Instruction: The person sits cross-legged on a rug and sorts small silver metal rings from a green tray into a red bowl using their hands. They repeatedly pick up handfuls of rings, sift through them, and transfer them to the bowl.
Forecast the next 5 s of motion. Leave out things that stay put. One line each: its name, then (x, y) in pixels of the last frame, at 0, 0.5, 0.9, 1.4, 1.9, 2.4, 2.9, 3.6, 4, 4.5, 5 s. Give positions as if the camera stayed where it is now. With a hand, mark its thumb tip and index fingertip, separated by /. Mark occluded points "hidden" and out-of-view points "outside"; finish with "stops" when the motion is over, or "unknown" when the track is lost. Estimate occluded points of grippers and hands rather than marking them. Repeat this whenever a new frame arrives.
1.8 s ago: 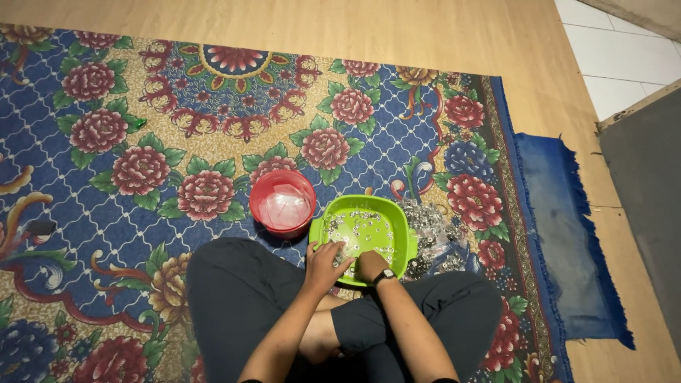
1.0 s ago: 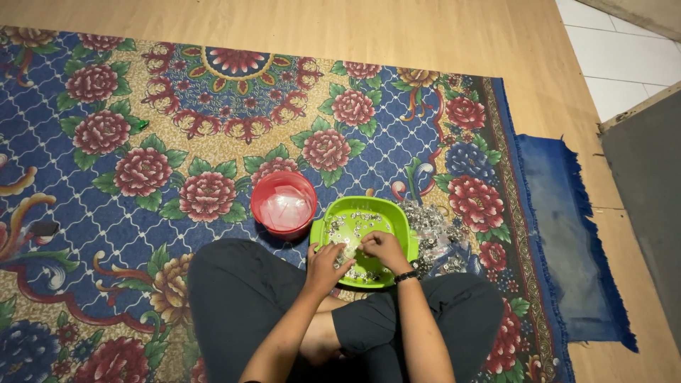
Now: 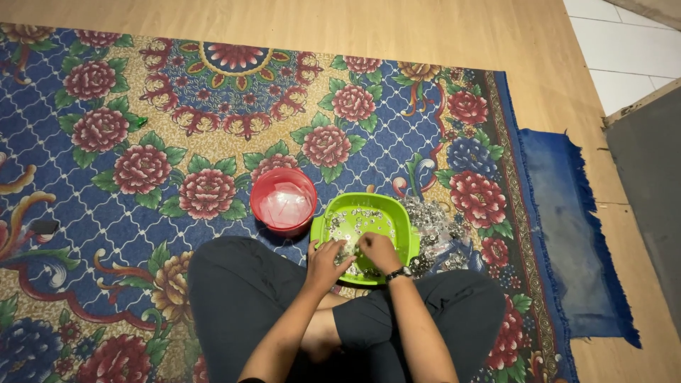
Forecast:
right hand: (359, 243)/(357, 243) (348, 272)/(352, 272) (351, 270)/(356, 271) (338, 267)/(339, 262) (353, 263)/(358, 264) (365, 245)/(362, 243) (351, 248)/(349, 244) (356, 263)/(361, 258) (351, 273)/(357, 270) (356, 257)/(359, 255) (359, 249)/(358, 245)

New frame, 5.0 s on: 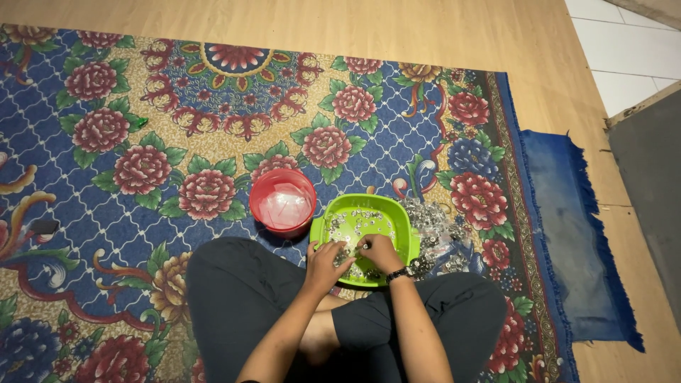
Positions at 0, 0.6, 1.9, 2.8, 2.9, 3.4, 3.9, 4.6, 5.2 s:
right hand: (360, 250)/(358, 247) (360, 256)/(360, 251) (360, 253)/(359, 250) (354, 242)/(353, 237) (352, 243)/(352, 237) (357, 243)/(356, 239) (357, 258)/(358, 255) (354, 247)/(352, 243) (357, 268)/(359, 267)

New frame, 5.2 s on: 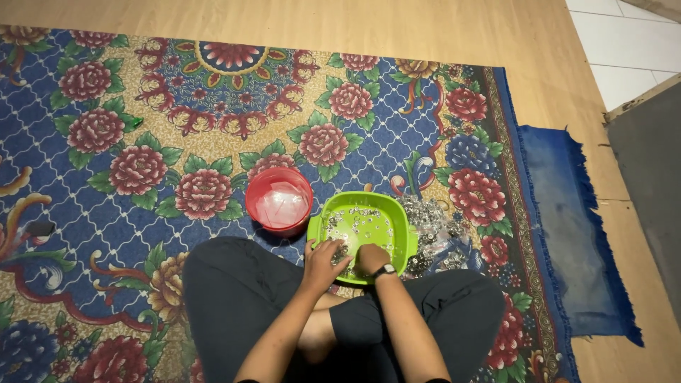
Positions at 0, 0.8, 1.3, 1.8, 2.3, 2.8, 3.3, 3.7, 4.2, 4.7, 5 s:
right hand: (355, 266)/(358, 265) (357, 251)/(354, 250) (346, 242)/(345, 236) (343, 244)/(342, 239) (343, 250)/(334, 241) (351, 239)/(345, 232) (345, 244)/(337, 236) (355, 264)/(358, 266) (352, 266)/(357, 266) (358, 244)/(356, 239) (350, 246)/(350, 239)

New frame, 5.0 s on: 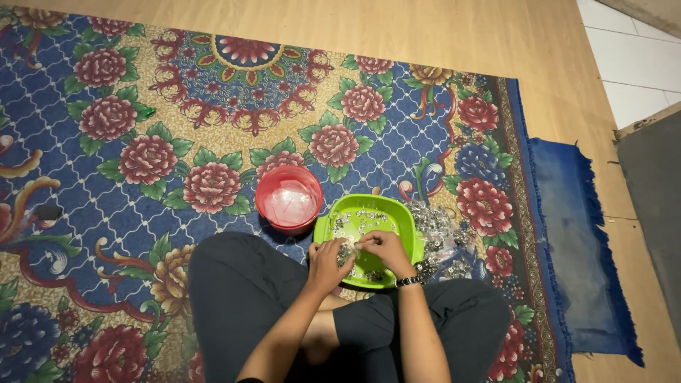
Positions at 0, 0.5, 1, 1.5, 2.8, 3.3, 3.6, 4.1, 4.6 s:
right hand: (357, 248)/(358, 242) (361, 242)/(356, 239) (348, 260)/(353, 271) (358, 257)/(360, 259) (358, 259)/(361, 264) (358, 244)/(356, 239) (360, 237)/(357, 234) (359, 262)/(358, 263) (366, 253)/(364, 255)

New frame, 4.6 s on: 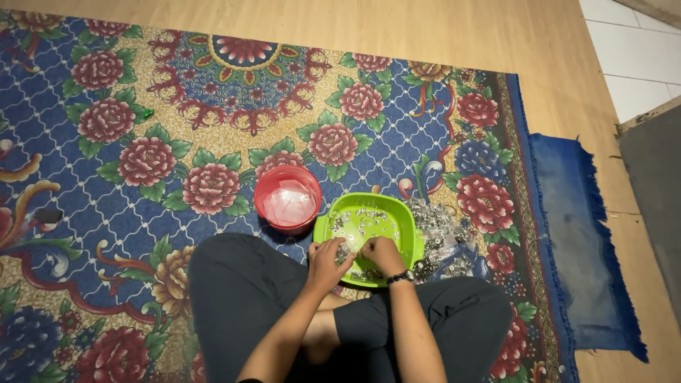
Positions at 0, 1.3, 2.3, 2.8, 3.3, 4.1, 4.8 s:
right hand: (366, 251)/(364, 253) (358, 256)/(353, 243) (351, 249)/(348, 246) (354, 252)/(354, 248) (356, 253)/(354, 250) (357, 252)/(353, 247) (358, 241)/(353, 239)

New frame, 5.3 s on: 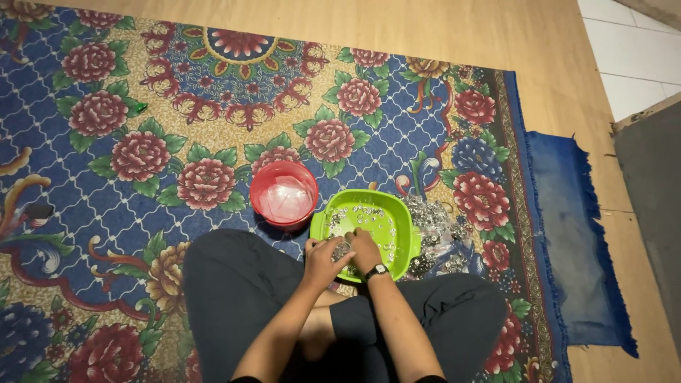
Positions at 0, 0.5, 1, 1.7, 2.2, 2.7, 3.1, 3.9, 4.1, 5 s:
right hand: (348, 247)/(346, 240) (353, 251)/(354, 245) (351, 236)/(351, 225) (348, 235)/(341, 231) (334, 262)/(335, 256) (354, 250)/(352, 250) (349, 244)/(343, 237) (353, 234)/(351, 237) (361, 228)/(360, 231) (354, 239)/(352, 242)

